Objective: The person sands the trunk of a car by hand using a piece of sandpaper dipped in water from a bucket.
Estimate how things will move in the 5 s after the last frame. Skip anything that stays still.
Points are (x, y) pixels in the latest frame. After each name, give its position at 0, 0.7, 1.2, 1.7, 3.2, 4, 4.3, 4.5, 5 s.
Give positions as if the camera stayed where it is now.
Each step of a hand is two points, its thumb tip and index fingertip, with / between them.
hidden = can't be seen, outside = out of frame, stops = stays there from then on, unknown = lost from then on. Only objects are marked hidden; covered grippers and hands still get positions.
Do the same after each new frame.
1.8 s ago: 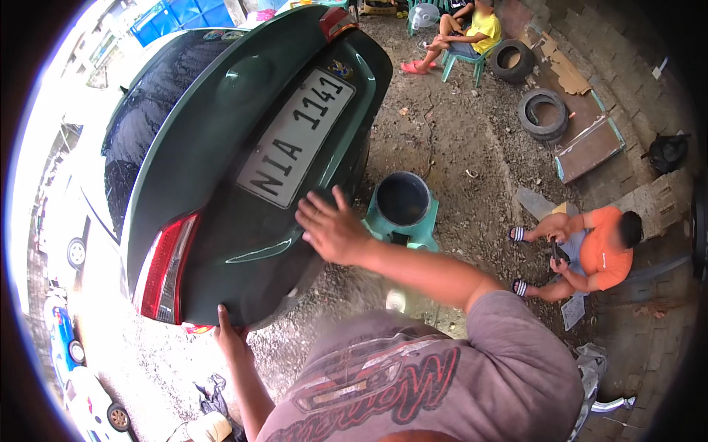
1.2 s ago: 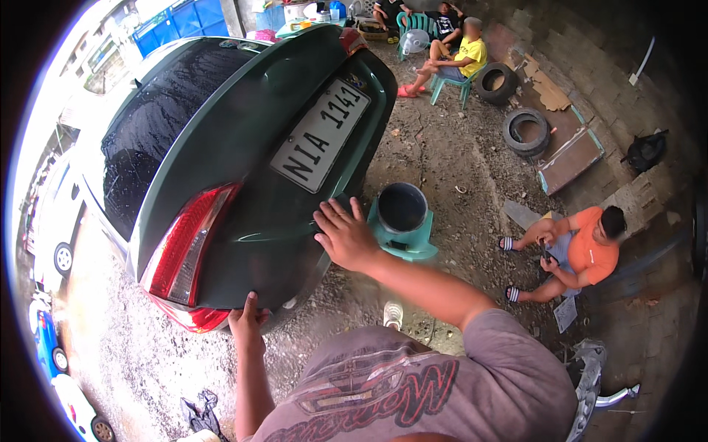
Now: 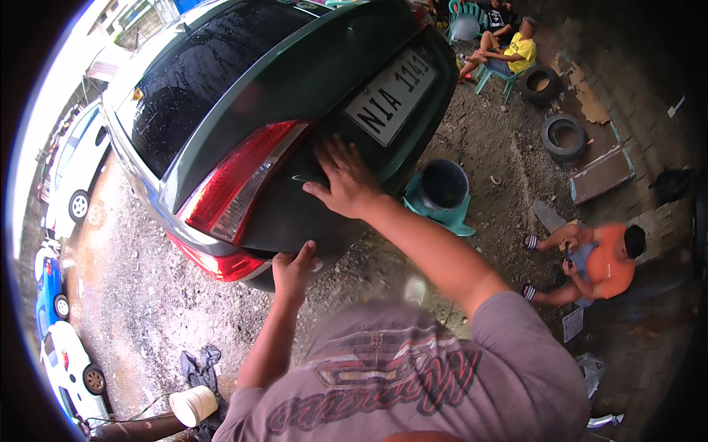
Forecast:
dark green car trunk lid: (319, 127) (328, 122) (328, 117) (327, 120) (315, 152) (301, 172) (307, 161) (304, 156) (330, 112)
dark gray piece of sandpaper: hidden (330, 158) (327, 152) (371, 175) (345, 269) (346, 276) (398, 192) (358, 158) hidden
left hand: (311, 242)/(312, 248) (310, 242)/(311, 244) (308, 241)/(309, 244) (307, 242)/(308, 245) (324, 262)/(315, 238) (327, 258)/(318, 239) (311, 246)/(314, 245) (296, 237)/(310, 243) (288, 234)/(301, 242)
right hand: (307, 187)/(323, 144) (324, 184)/(322, 154) (345, 152)/(332, 136) (365, 173)/(372, 154) (348, 257)/(350, 257) (356, 261)/(335, 255) (403, 191)/(396, 172) (358, 159)/(348, 137) (305, 171)/(299, 140)

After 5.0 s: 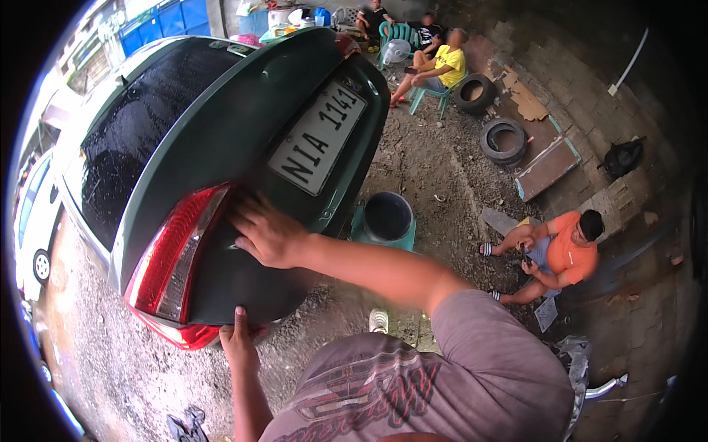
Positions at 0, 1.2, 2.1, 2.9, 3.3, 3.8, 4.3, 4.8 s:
dark green car trunk lid: (257, 175) (226, 213) (230, 206) (228, 180) (232, 178) (239, 178) (230, 189) (238, 184)
dark gray piece of sandpaper: hidden (266, 206) (283, 209) hidden hidden hidden hidden hidden
left hand: (238, 307)/(252, 310) (242, 308)/(258, 313) (232, 307)/(246, 310) (223, 306)/(239, 312) (229, 302)/(242, 310) (233, 300)/(246, 314) (233, 303)/(246, 319) (238, 305)/(250, 315)
right hand: (240, 243)/(230, 212) (272, 225)/(257, 199) (294, 233)/(272, 212) (221, 255)/(211, 228) (239, 228)/(236, 199) (238, 227)/(238, 196) (238, 222)/(254, 188) (225, 231)/(253, 189)

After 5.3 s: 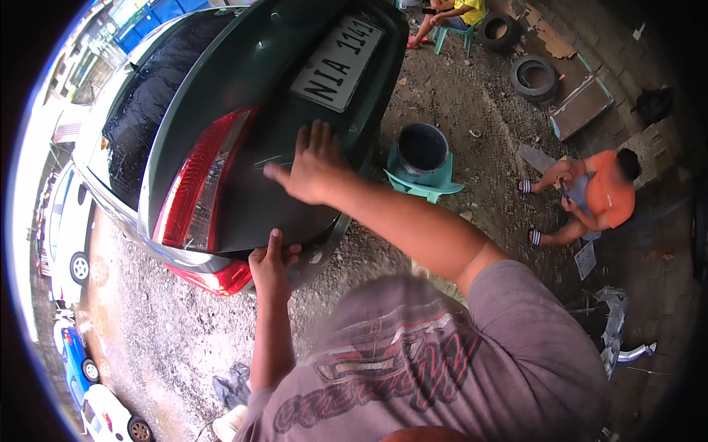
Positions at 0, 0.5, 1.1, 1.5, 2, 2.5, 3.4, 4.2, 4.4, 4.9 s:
dark green car trunk lid: (279, 116) (279, 120) (279, 120) (270, 120) (272, 116) (274, 98) (297, 99) (299, 129) (297, 127) (280, 126)
dark gray piece of sandpaper: hidden hidden hidden hidden hidden (310, 148) (470, 168) (442, 159) (430, 159) (426, 147)
left hand: (276, 229)/(288, 240) (279, 229)/(292, 243) (280, 229)/(292, 240) (275, 228)/(290, 239) (280, 229)/(291, 236) (257, 226)/(271, 237) (251, 251)/(256, 252) (281, 275)/(288, 273) (282, 273)/(291, 268) (272, 284)/(278, 282)
right hand: (271, 169)/(311, 126) (266, 163)/(310, 121) (243, 160)/(280, 113) (249, 210)/(263, 149) (307, 182)/(317, 130) (314, 166)/(300, 142) (476, 156)/(468, 162) (443, 153)/(439, 152) (427, 152)/(425, 153) (412, 170)/(412, 174)

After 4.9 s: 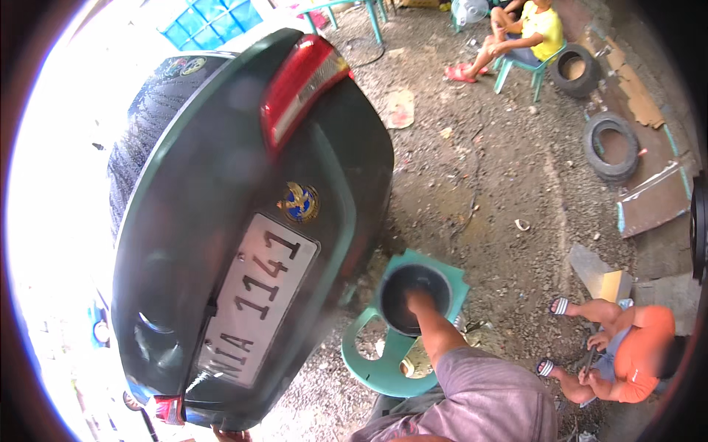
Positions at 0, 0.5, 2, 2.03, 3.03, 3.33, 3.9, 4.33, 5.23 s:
dark green car trunk lid: (243, 232) (229, 242) (219, 248) (220, 245) (214, 249) (212, 250) (215, 238) stops
dark gray piece of sandpaper: (419, 298) (417, 281) (308, 124) (303, 115) (290, 94) (305, 116) hidden hidden hidden
right hand: (410, 294)/(411, 295) (422, 274)/(416, 265) (302, 165)/(285, 126) (297, 153)/(283, 115) (295, 137)/(284, 101) (306, 161)/(292, 121) (297, 94)/(305, 65) (299, 95)/(319, 65) (304, 155)/(324, 105)

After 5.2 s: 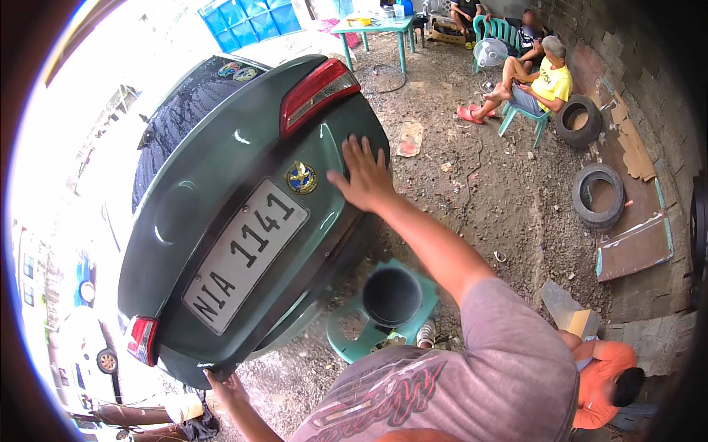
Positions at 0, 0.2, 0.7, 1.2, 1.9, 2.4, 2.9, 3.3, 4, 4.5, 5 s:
dark green car trunk lid: (243, 215) (239, 211) (241, 208) (243, 212) (240, 212) (239, 215) (212, 195) (198, 208) (157, 283) (172, 251) (187, 223)
dark gray piece of sandpaper: hidden hidden hidden hidden hidden (353, 192) (315, 186) (271, 225) (240, 245) (203, 303) (338, 144)
left hand: (203, 370)/(213, 364) (201, 367)/(213, 361) (201, 366)/(212, 359) (201, 367)/(212, 361) (203, 368)/(214, 363) (196, 368)/(207, 362) (162, 366)/(169, 359) (163, 364)/(172, 362) (166, 361)/(178, 360) (164, 363)/(173, 362) (161, 366)/(169, 363)
right hand: (336, 170)/(355, 138) (346, 151)/(368, 125) (339, 141)/(362, 116) (336, 167)/(358, 137) (350, 157)/(370, 130) (336, 224)/(352, 184) (293, 245)/(299, 187) (267, 264)/(246, 234) (250, 271)/(225, 248) (219, 329)/(194, 313) (341, 166)/(321, 138)

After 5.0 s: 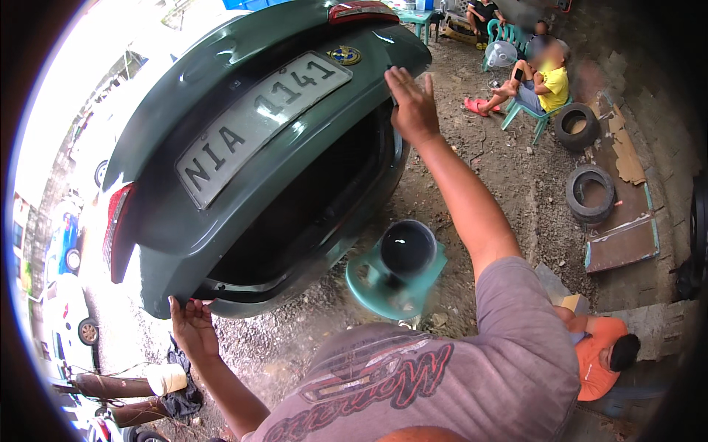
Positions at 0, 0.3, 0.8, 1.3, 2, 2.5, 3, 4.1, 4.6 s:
dark green car trunk lid: (238, 133) (237, 131) (225, 144) (199, 171) (221, 151) (221, 150) (234, 138) (230, 147) (228, 144)
dark gray piece of sandpaper: (403, 81) (414, 74) (347, 124) (241, 220) (552, 165) (529, 233) hidden (612, 237) (561, 246)
left hand: (168, 297)/(180, 294) (166, 299)/(178, 295) (173, 292)/(185, 290) (179, 287)/(194, 286) (178, 282)/(195, 281) (176, 284)/(191, 284) (182, 277)/(190, 266) (179, 283)/(190, 276) (180, 286)/(193, 280)
right hand: (401, 99)/(391, 73) (409, 92)/(402, 66) (339, 155)/(329, 125) (240, 258)/(221, 231) (559, 167)/(559, 151) (549, 226)/(571, 205) unknown

